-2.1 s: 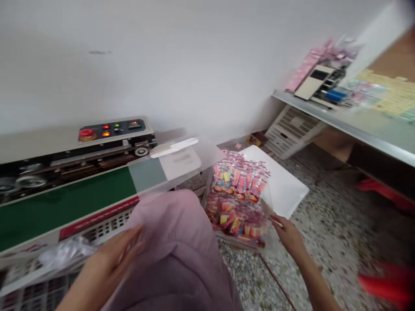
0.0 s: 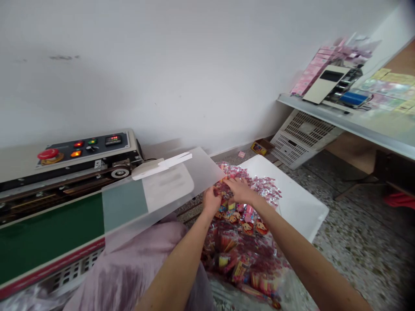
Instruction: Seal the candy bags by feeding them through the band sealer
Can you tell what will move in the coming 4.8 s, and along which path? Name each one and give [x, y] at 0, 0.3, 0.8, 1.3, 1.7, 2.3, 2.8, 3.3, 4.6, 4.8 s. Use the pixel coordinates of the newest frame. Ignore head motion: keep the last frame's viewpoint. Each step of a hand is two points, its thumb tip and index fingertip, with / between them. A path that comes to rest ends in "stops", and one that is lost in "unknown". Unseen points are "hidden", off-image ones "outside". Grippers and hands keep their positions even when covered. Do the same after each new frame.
stack of candy bags: [224, 192] [223, 192] [225, 190] [230, 192] [234, 192] [192, 183] [137, 188] [137, 177] [180, 175] [177, 175]
left hand: [219, 196]/[219, 191] [221, 197]/[220, 191] [230, 196]/[226, 184] [236, 203]/[228, 182] [243, 206]/[231, 181] [204, 190]/[193, 160] [138, 187]/[141, 173] [132, 173]/[139, 161] [174, 174]/[168, 171] [164, 178]/[158, 169]
right hand: [228, 203]/[222, 184] [227, 204]/[222, 188] [230, 196]/[224, 188] [231, 194]/[225, 189] [236, 195]/[225, 189] [191, 182]/[177, 171] [111, 159]/[114, 144] [138, 185]/[145, 160] [181, 166]/[189, 157] [176, 169]/[191, 149]

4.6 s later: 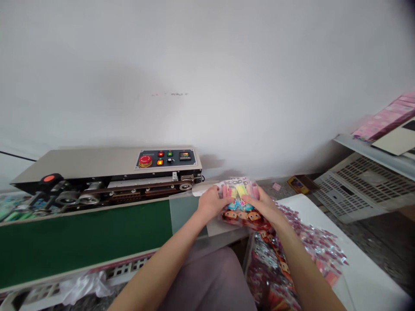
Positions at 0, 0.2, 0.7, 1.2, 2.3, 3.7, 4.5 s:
stack of candy bags: [239, 202] [235, 201] [231, 202] [229, 203] [234, 204] [237, 205] [242, 204]
blue cartoon candy bag: hidden hidden hidden [210, 206] [197, 208] outside hidden
blue cartoon candy bag: hidden hidden hidden hidden [214, 203] [197, 211] [156, 214]
blue cartoon candy bag: hidden hidden hidden hidden hidden [215, 209] [206, 208]
left hand: [235, 200]/[225, 193] [223, 200]/[215, 188] [222, 219]/[223, 200] [205, 218]/[211, 200] [204, 215]/[207, 200] [202, 214]/[206, 200] [200, 216]/[203, 202]
right hand: [244, 195]/[247, 185] [236, 195]/[250, 177] [227, 199]/[225, 187] [220, 205]/[213, 195] [215, 207]/[215, 195] [218, 195]/[211, 191] [211, 194]/[205, 192]

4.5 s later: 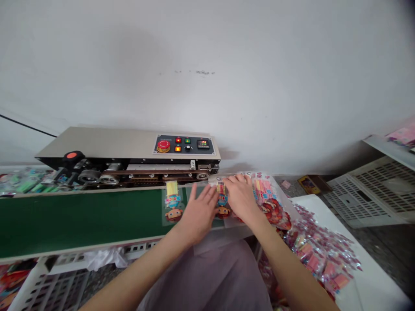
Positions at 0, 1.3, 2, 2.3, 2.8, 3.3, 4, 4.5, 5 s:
blue cartoon candy bag: [222, 200] [159, 205] [159, 205] hidden hidden hidden hidden hidden hidden
blue cartoon candy bag: hidden [225, 201] [222, 200] [216, 199] [167, 204] [167, 204] hidden hidden hidden
blue cartoon candy bag: hidden hidden [237, 197] [233, 200] [223, 198] [196, 202] [92, 210] hidden hidden
blue cartoon candy bag: hidden hidden hidden hidden hidden [217, 200] [205, 201] [142, 208] [142, 208]
left hand: [217, 207]/[219, 193] [222, 217]/[223, 200] [235, 213]/[234, 198] [227, 216]/[228, 199] [232, 212]/[232, 196] [204, 210]/[203, 194] [213, 210]/[212, 194] [229, 214]/[228, 197] [230, 213]/[228, 197]
right hand: [228, 187]/[221, 183] [226, 185]/[218, 181] [245, 190]/[241, 180] [236, 205]/[236, 191] [241, 193]/[237, 182] [221, 202]/[221, 187] [220, 201]/[219, 188] [235, 193]/[227, 184] [241, 185]/[233, 176]

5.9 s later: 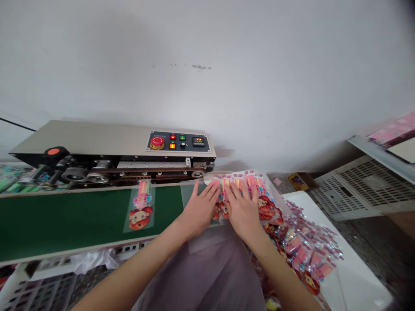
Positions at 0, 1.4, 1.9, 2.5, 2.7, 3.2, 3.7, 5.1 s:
pink mermaid candy bag: [215, 200] [97, 211] hidden hidden hidden hidden hidden hidden
pink mermaid candy bag: hidden [196, 200] [122, 209] [122, 209] hidden hidden hidden hidden
pink mermaid candy bag: hidden [216, 198] [209, 199] [134, 207] [134, 207] [134, 207] hidden hidden
pink mermaid candy bag: hidden hidden [224, 199] [219, 202] [218, 202] [219, 201] [191, 198] hidden
pink mermaid candy bag: hidden hidden hidden hidden hidden hidden [216, 196] [88, 213]
left hand: [218, 206]/[223, 190] [204, 203]/[201, 189] [215, 209]/[216, 193] [220, 212]/[220, 196] [217, 212]/[218, 196] [224, 212]/[224, 195] [203, 207]/[201, 192] [205, 208]/[208, 193]
right hand: [228, 199]/[225, 187] [216, 198]/[216, 184] [222, 199]/[222, 186] [217, 184]/[209, 182] [218, 183]/[210, 180] [245, 186]/[243, 177] [211, 198]/[216, 184] [214, 195]/[218, 184]

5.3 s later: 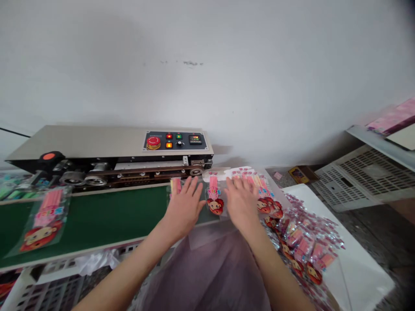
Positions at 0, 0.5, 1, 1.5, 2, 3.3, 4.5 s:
pink mermaid candy bag: [176, 197] [97, 215] [97, 215] hidden hidden hidden hidden
pink mermaid candy bag: [215, 195] [214, 197] [210, 196] [169, 197] [90, 213] hidden hidden
pink mermaid candy bag: hidden hidden hidden [224, 192] [211, 195] [10, 223] hidden
pink mermaid candy bag: hidden hidden hidden hidden [233, 193] [155, 203] hidden
pink mermaid candy bag: hidden hidden hidden hidden hidden [222, 200] [153, 204]
left hand: [205, 199]/[204, 186] [219, 205]/[219, 189] [217, 204]/[216, 188] [196, 199]/[194, 186] [221, 208]/[221, 192] [223, 208]/[221, 191] [228, 207]/[226, 191]
right hand: [227, 189]/[226, 179] [219, 179]/[211, 174] [242, 188]/[238, 178] [219, 190]/[219, 178] [231, 196]/[230, 181] [221, 180]/[215, 178] [239, 190]/[239, 180]

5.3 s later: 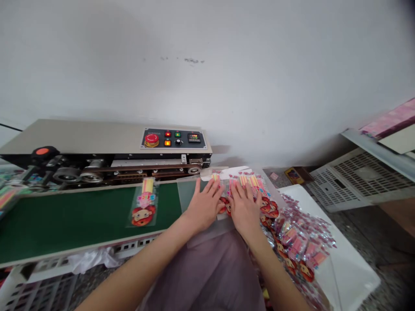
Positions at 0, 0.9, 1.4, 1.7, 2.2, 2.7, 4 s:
pink mermaid candy bag: [219, 194] [117, 206] [117, 206] hidden hidden hidden hidden
pink mermaid candy bag: [233, 194] [207, 195] [149, 203] [149, 203] hidden hidden hidden
pink mermaid candy bag: hidden [223, 192] [215, 192] [197, 194] [126, 207] [126, 207] hidden
pink mermaid candy bag: hidden [234, 191] [228, 191] [212, 192] [208, 195] [160, 200] hidden
pink mermaid candy bag: hidden hidden hidden hidden [246, 195] [216, 194] [216, 194]
left hand: [225, 202]/[225, 187] [215, 206]/[215, 189] [224, 203]/[222, 188] [203, 204]/[202, 187] [219, 206]/[219, 190] [207, 200]/[207, 187] [213, 207]/[214, 191]
right hand: [232, 196]/[232, 184] [220, 194]/[222, 180] [230, 193]/[228, 183] [212, 195]/[211, 181] [245, 199]/[250, 187] [223, 190]/[226, 179] [215, 196]/[223, 184]

